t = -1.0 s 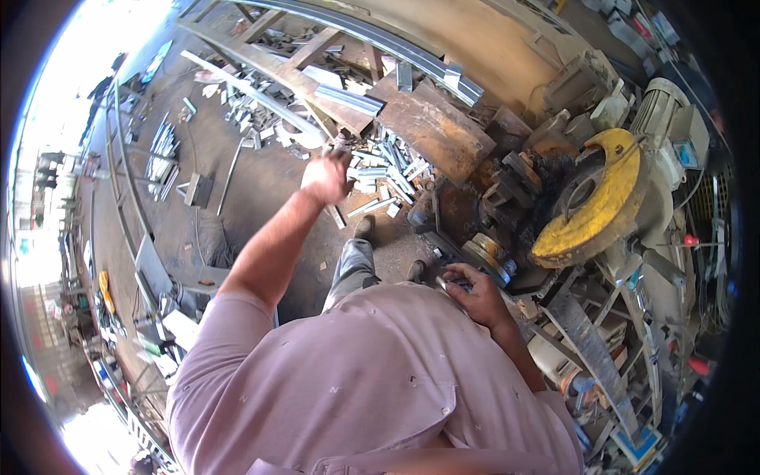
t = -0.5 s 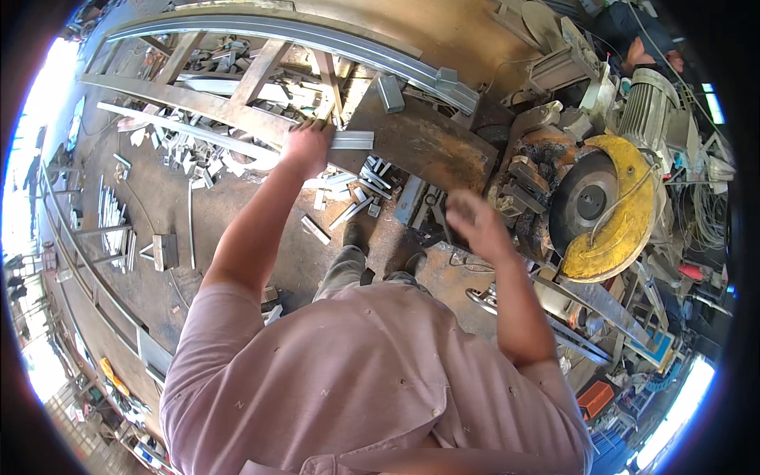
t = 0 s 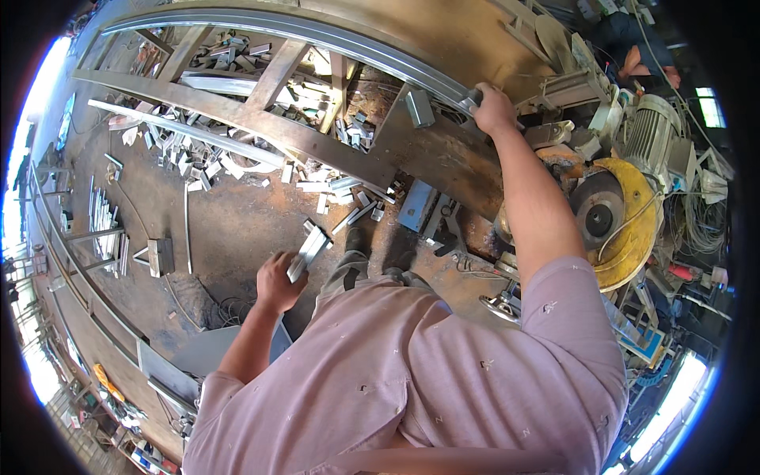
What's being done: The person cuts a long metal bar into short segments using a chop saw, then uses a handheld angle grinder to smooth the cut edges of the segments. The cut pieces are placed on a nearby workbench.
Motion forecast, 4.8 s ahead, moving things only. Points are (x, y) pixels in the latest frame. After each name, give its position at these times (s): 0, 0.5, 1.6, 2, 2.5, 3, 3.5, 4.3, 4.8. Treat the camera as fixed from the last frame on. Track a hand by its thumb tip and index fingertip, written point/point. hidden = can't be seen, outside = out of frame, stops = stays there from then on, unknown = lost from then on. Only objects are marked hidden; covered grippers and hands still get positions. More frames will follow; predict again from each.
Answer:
bundle of long metal bars: (306, 31) (306, 31) (306, 31) (306, 31) (306, 31) (298, 32) (221, 85) (256, 248) (276, 263)
pair of short metal bar segments: (305, 255) (294, 255) (304, 242) (344, 37) (362, 39) (356, 30) stops
small square metal tube piece: (471, 100) (421, 99) (423, 50) stops
small rectangular metal tube piece: (419, 108) (415, 108) (430, 62) stops
left hand: (304, 274)/(298, 255) (296, 275)/(286, 259) (304, 263)/(294, 245) (312, 51)/(324, 29) (339, 45)/(349, 28) (307, 144)/(297, 134) (247, 88)/(270, 90) (298, 242)/(308, 241) (322, 256)/(334, 258)
right hand: (473, 108)/(476, 88) (413, 115)/(433, 98) (422, 48)/(443, 34) (466, 154)/(470, 149) (471, 186)/(480, 172) (465, 131)/(470, 109) (426, 244)/(441, 215) (450, 318)/(456, 296) (448, 340)/(455, 318)

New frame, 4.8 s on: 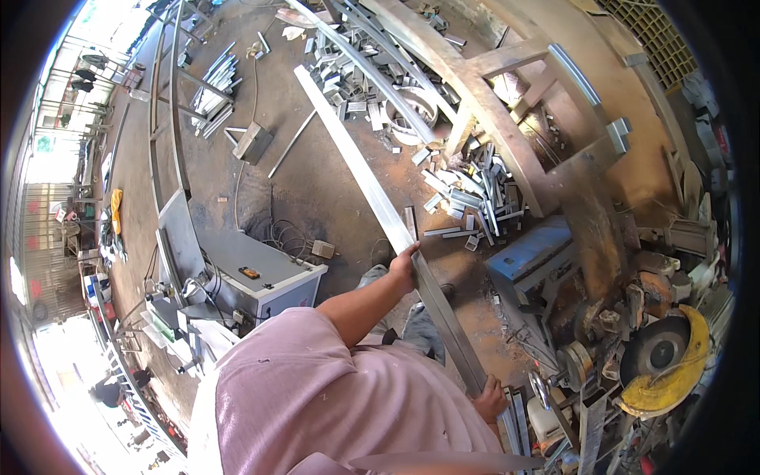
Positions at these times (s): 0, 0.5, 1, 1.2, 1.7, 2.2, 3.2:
bundle of long metal bars: (385, 214) (375, 134) (377, 144) (371, 150) (367, 152) (394, 165) (367, 138)
left hand: (419, 242)/(424, 252) (414, 164)/(413, 174) (428, 202)/(430, 210) (412, 193)/(414, 202) (383, 165)/(387, 175) (374, 298)/(363, 305) (370, 286)/(365, 295)
right hand: (470, 392)/(490, 377) (456, 328)/(479, 311) (460, 358)/(480, 345) (450, 340)/(470, 324) (425, 277)/(442, 261) (453, 264)/(460, 254) (473, 317)/(483, 313)

